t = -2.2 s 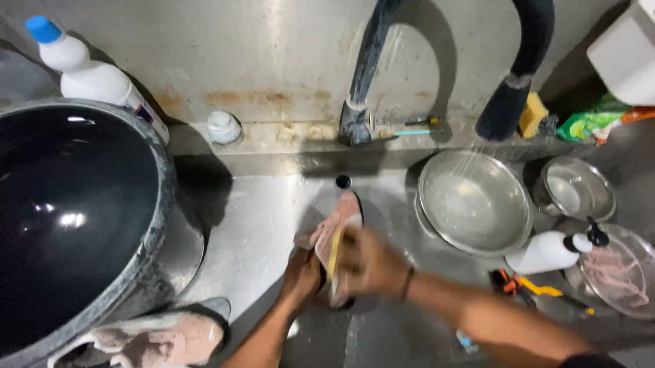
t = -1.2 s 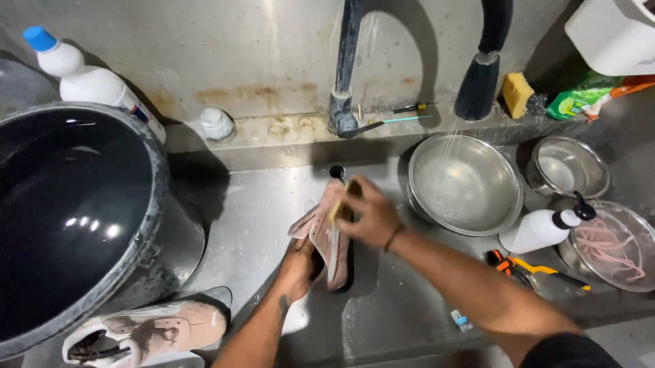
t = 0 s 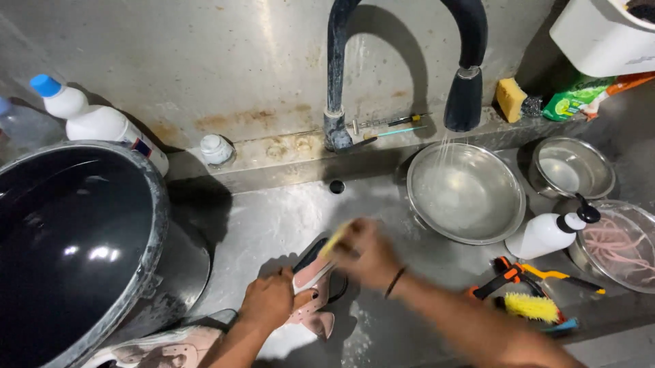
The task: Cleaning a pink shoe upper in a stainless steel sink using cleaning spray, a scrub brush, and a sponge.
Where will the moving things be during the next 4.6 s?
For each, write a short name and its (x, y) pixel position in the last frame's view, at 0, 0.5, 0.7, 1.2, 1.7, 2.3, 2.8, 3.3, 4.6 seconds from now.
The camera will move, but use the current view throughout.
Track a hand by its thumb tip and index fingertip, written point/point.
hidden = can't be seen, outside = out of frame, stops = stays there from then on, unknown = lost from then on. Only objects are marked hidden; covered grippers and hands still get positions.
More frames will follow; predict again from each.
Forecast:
pink sneaker: (312, 281) (319, 284) (311, 291) (330, 282) (316, 255) (321, 256) (318, 256) (295, 287) (300, 277)
wooden scrub brush with yellow bristles: (337, 242) (358, 228) (325, 261) (438, 207) (347, 234) (438, 196) (344, 244) (334, 250) (325, 249)
left hand: (311, 294)/(286, 285) (314, 296)/(286, 289) (315, 296)/(285, 288) (334, 271)/(324, 231) (314, 274)/(310, 233) (315, 257)/(306, 228) (318, 263)/(315, 223) (290, 298)/(276, 262) (292, 300)/(289, 254)
right hand: (338, 255)/(339, 240) (336, 240)/(343, 229) (322, 266)/(323, 253) (425, 209)/(438, 197) (349, 257)/(351, 232) (419, 212)/(429, 194) (344, 253)/(342, 232) (332, 256)/(333, 241) (327, 258)/(325, 251)

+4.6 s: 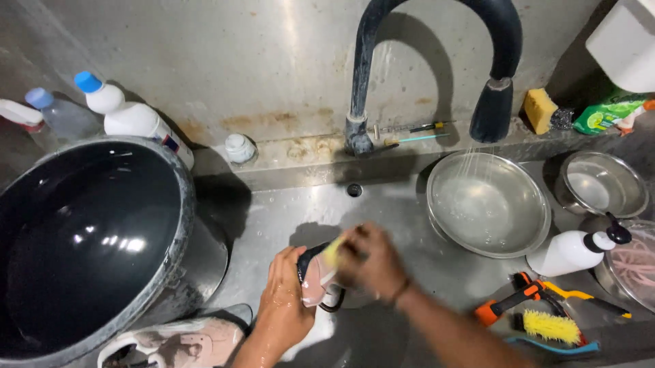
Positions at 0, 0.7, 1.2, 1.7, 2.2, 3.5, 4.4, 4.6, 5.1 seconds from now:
pink sneaker: (317, 276) (331, 271) (340, 267) (334, 259) (327, 260) (322, 303) (334, 282) (327, 284) (323, 284)
wooden scrub brush with yellow bristles: (343, 250) (372, 237) (372, 249) (366, 237) (350, 260) (336, 277) (424, 214) (363, 249) (372, 223)
left hand: (308, 298)/(307, 253) (309, 292)/(298, 249) (333, 302)/(323, 246) (337, 297)/(321, 241) (340, 291)/(322, 242) (315, 319)/(311, 268) (299, 322)/(310, 269) (297, 324)/(307, 272) (295, 318)/(297, 275)
right hand: (345, 259)/(343, 252) (362, 247)/(365, 230) (380, 256)/(382, 240) (357, 260)/(363, 228) (351, 270)/(353, 257) (338, 279)/(342, 260) (410, 230)/(416, 216) (357, 267)/(360, 246) (362, 244)/(364, 226)

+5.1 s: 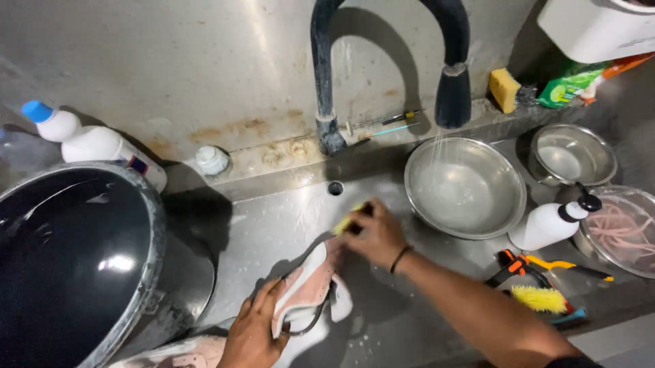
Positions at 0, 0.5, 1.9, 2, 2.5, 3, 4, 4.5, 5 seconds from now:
pink sneaker: (309, 286) (307, 277) (327, 286) (328, 275) (310, 298) (324, 277) (321, 271) (320, 264) (326, 269)
wooden scrub brush with yellow bristles: (352, 219) (450, 185) (446, 196) (385, 210) (327, 263) (379, 207) (371, 218) (384, 205) (379, 279)
left hand: (284, 325)/(282, 281) (282, 329)/(278, 278) (308, 306)/(293, 265) (313, 301)/(299, 273) (312, 296)/(303, 277) (297, 308)/(293, 268) (293, 326)/(301, 272) (283, 326)/(304, 274) (296, 298)/(302, 263)
right hand: (343, 241)/(345, 223) (434, 186)/(445, 173) (426, 197)/(438, 186) (381, 221)/(391, 208) (331, 269)/(327, 248) (372, 224)/(375, 210) (351, 238)/(358, 220) (374, 227)/(374, 215) (371, 295)/(367, 276)

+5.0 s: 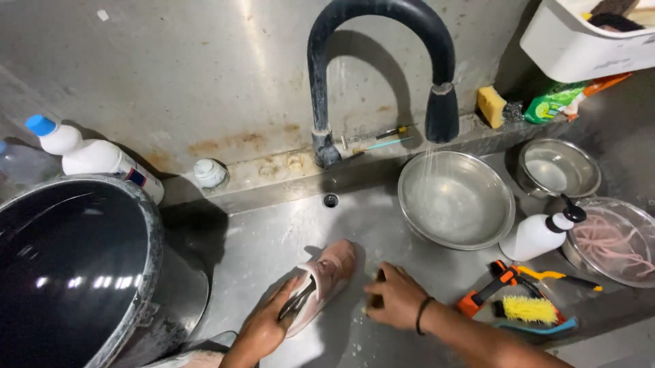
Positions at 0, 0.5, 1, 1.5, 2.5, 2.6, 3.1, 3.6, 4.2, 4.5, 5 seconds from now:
pink sneaker: (321, 282) (310, 269) (342, 230) (331, 225) (329, 246) (326, 248) (338, 239) (311, 273) (316, 263) (262, 267) (279, 243)
wooden scrub brush with yellow bristles: (375, 292) (398, 302) stops
black shoe tree: hidden hidden hidden hidden hidden hidden hidden hidden (420, 241) (638, 127) (411, 131)
left hand: (291, 312)/(298, 276) (379, 264)/(371, 237) (363, 214)/(330, 178) (297, 201)/(287, 200) (302, 258)/(289, 242) (314, 258)/(292, 244) (336, 254)/(318, 222) (325, 292)/(292, 251) (322, 264)/(284, 209) (332, 279)/(338, 234) (320, 263)/(314, 262)
right hand: (366, 309)/(363, 289) (422, 198)/(418, 200) (394, 199)/(389, 188) (407, 185)/(399, 189) (420, 199)/(411, 197) (407, 198)/(395, 198) (386, 251)/(377, 244) (348, 272)/(343, 264) (450, 215)/(447, 200) (654, 117)/(652, 97) (426, 122)/(430, 128)

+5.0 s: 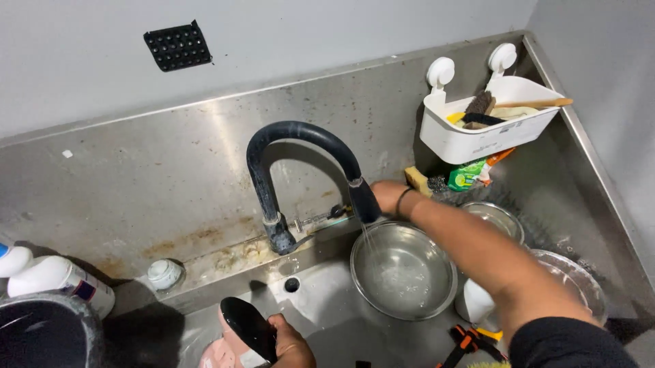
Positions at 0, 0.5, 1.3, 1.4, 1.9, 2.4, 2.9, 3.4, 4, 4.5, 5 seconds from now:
pink sneaker: (242, 335) (274, 313) (280, 351) (282, 353) (287, 367) (275, 347) stops
yellow sponge: (417, 181) (410, 223) (399, 291) (392, 285) (403, 272) outside (306, 355) outside (299, 354) outside (304, 345)
left hand: (286, 351)/(280, 351) (281, 323)/(257, 284) outside outside outside outside outside outside outside outside outside
right hand: (362, 200)/(368, 203) (394, 184)/(392, 179) (390, 278)/(397, 275) (383, 289)/(400, 274) (405, 273)/(399, 266) outside (319, 353)/(304, 359) (311, 367)/outside (317, 353)/(306, 366) outside (317, 355)/(302, 367)

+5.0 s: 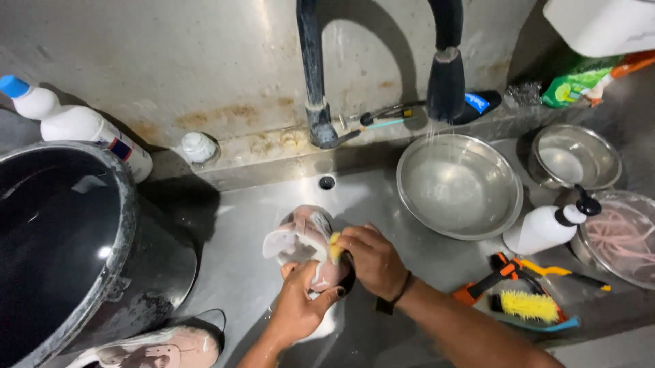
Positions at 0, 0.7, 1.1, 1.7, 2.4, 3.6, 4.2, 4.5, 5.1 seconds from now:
pink sneaker: (309, 245) (305, 244) (308, 242) (315, 248) (315, 260) (311, 273) (317, 282) (314, 291) (323, 285)
yellow sponge: (336, 246) (313, 288) (319, 282) (354, 234) (295, 313) (317, 262) (351, 226) (317, 262) (346, 252)
left hand: (339, 294)/(323, 295) (337, 297)/(328, 297) (337, 299)/(324, 297) (331, 295)/(327, 280) (319, 335)/(321, 296) (317, 341)/(317, 294) (314, 310)/(319, 268) (319, 326)/(333, 291) (330, 306)/(331, 290)
right hand: (348, 259)/(331, 267) (337, 286)/(320, 287) (333, 286)/(322, 288) (376, 241)/(353, 245) (315, 312)/(301, 318) (330, 268)/(315, 265) (373, 234)/(350, 228) (322, 270)/(320, 270) (351, 246)/(351, 249)

